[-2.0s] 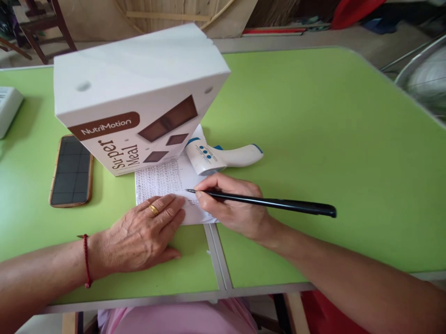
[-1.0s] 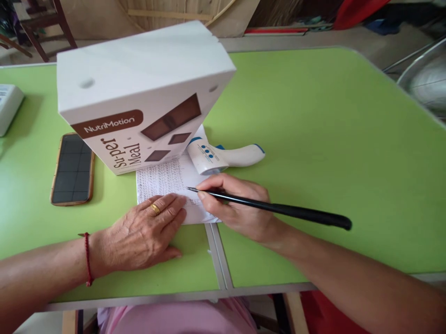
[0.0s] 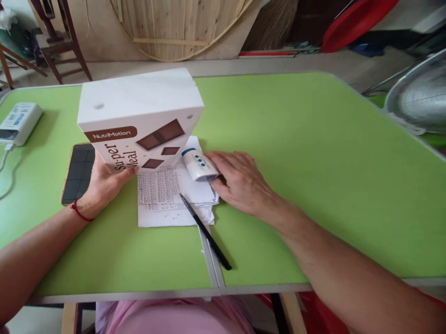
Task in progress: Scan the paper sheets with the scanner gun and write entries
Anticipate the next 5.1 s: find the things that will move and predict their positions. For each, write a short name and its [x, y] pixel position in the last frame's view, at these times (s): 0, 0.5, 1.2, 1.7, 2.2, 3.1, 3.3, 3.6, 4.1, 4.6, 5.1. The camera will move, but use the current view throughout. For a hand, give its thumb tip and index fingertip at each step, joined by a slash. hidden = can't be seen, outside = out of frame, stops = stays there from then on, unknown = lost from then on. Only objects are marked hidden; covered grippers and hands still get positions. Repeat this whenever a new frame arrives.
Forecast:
white NutriMotion Super Meal box: [141, 122] [166, 134] [165, 140] [167, 140] [166, 140] [163, 118] [142, 115] [144, 122] [141, 117] stops
white and blue scanner gun: [206, 167] [215, 221] [185, 211] [185, 209] [186, 209] [205, 214] [215, 168] [204, 168] [204, 170] [210, 170] [210, 170]
black pen: [206, 232] [206, 232] [206, 232] [206, 232] [206, 232] [206, 232] [206, 232] [206, 232] [206, 232] [190, 216] [291, 232]
left hand: [145, 169]/[123, 143] [146, 173]/[136, 159] [146, 175]/[142, 165] [146, 175]/[141, 164] [146, 175]/[141, 164] [143, 173]/[132, 152] [135, 162]/[120, 142] [133, 162]/[121, 141] [137, 189]/[101, 160] [159, 214]/[166, 192] [164, 215]/[169, 206]
right hand: [214, 174]/[200, 155] [215, 239]/[191, 220] [176, 237]/[180, 228] [175, 234]/[179, 229] [176, 234]/[179, 228] [194, 239]/[193, 217] [209, 192]/[211, 166] [208, 179]/[201, 159] [216, 177]/[204, 156] [188, 212]/[172, 208] [212, 209]/[198, 198]

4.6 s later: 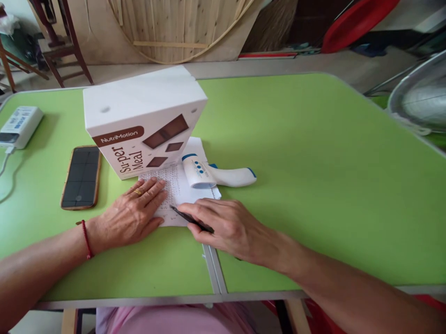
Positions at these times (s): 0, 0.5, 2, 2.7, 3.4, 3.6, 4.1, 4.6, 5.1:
black pen: [194, 221] [303, 240] [238, 212] [241, 212] [239, 212] [240, 212] [246, 208] stops
left hand: [162, 218]/[169, 195] [167, 220]/[172, 210] [168, 221]/[174, 215] stops
right hand: [192, 217]/[175, 212] [219, 215]/[203, 203] [193, 200]/[189, 203] [195, 201]/[191, 203] [195, 201]/[191, 203] [196, 202]/[192, 204] [199, 199]/[196, 202] stops

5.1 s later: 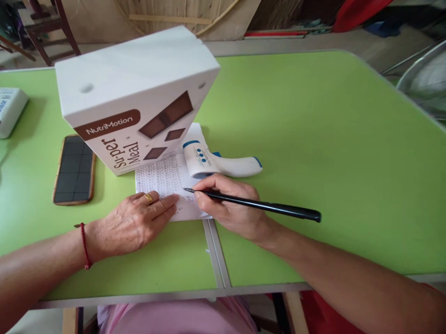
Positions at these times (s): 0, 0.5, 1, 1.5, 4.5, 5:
white NutriMotion Super Meal box: [137, 101] [137, 101] [137, 101] [137, 101] [137, 101] [136, 111]
black pen: [252, 203] [254, 203] [204, 240] [184, 220] [173, 229] [173, 229]
left hand: [165, 216]/[172, 209] [166, 216]/[173, 209] [165, 214]/[170, 209] [157, 207]/[158, 209] [131, 188]/[113, 199] [138, 173]/[117, 145]
right hand: [199, 192]/[195, 194] [199, 193]/[196, 198] [214, 201]/[207, 209] [211, 213]/[215, 221] unknown

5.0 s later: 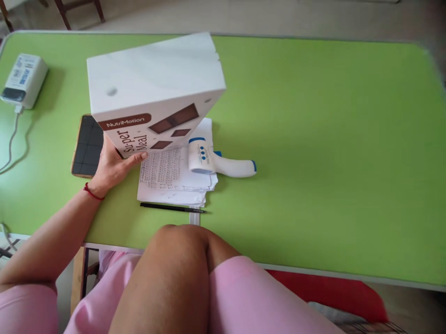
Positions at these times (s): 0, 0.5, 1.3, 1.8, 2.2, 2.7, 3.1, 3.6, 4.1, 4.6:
white NutriMotion Super Meal box: [155, 97] [132, 95] [154, 115] [153, 115] [153, 114] [156, 115] [154, 114] [152, 89] [158, 91] [164, 93]
white and blue scanner gun: [217, 161] [217, 161] [184, 181] [167, 180] [168, 179] [169, 181] [171, 179] [225, 161] [218, 161] [226, 161]
black pen: [174, 208] [174, 208] [174, 208] [174, 208] [174, 208] [174, 208] [174, 208] [174, 208] [174, 208] [193, 211]
left hand: [149, 160]/[131, 130] [135, 151]/[123, 132] [138, 152]/[131, 131] [137, 150]/[132, 131] [138, 150]/[132, 132] [138, 151]/[132, 130] [138, 150]/[130, 130] [134, 147]/[122, 122] unknown

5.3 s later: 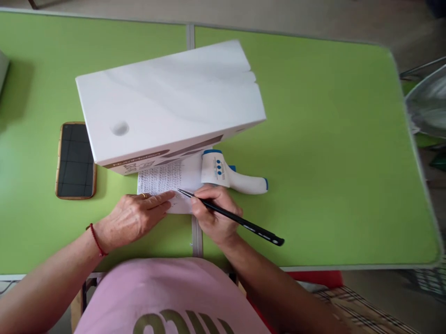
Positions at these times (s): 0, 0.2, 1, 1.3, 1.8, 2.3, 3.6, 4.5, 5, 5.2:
black pen: [232, 216] [230, 215] [228, 216] [226, 217] [231, 219] [233, 214] [235, 217] [249, 232] [205, 241] [208, 291]
left hand: [162, 212]/[168, 207] [163, 212]/[169, 207] [164, 211]/[168, 207] [163, 211]/[168, 207] [164, 211]/[168, 207] [165, 211]/[168, 207] [165, 213]/[168, 207] [165, 213]/[167, 207] [138, 219]/[121, 207] [132, 189]/[79, 142]
right hand: [191, 199]/[194, 201] [191, 197]/[194, 202] [190, 197]/[193, 203] [191, 197]/[194, 203] [193, 198]/[196, 203] [193, 196]/[197, 202] [196, 196]/[200, 202] [203, 199]/[205, 199] [209, 208]/[182, 199] [219, 204]/[199, 192]

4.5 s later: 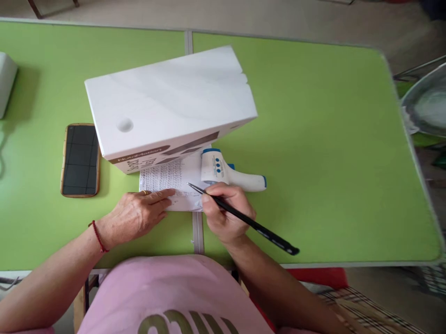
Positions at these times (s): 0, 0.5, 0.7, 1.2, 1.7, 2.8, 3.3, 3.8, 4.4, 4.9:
white NutriMotion Super Meal box: [170, 110] [170, 110] [170, 110] [163, 119] [172, 132] [169, 132] [168, 132] [168, 132] [145, 103] [148, 110]
white and blue scanner gun: [229, 173] [229, 173] [229, 173] [218, 168] [193, 208] [188, 206] [187, 206] [190, 207] [213, 168] [230, 168]
black pen: [244, 218] [205, 231] [208, 275] stops
left hand: [166, 210]/[168, 205] [141, 211]/[125, 201] [135, 184]/[86, 140] [141, 168]/[118, 136] [144, 171]/[135, 154] [143, 170]/[136, 152] [143, 171]/[136, 152] [144, 171]/[136, 149] [129, 163]/[111, 140] [125, 163]/[105, 148]
right hand: [203, 196]/[205, 196] [210, 204]/[183, 197] [219, 200]/[200, 190] [221, 183]/[222, 172] [184, 232]/[178, 216] [177, 229]/[177, 220] [178, 228]/[174, 217] [180, 231]/[177, 214] [215, 179]/[212, 160] [180, 212]/[185, 212]

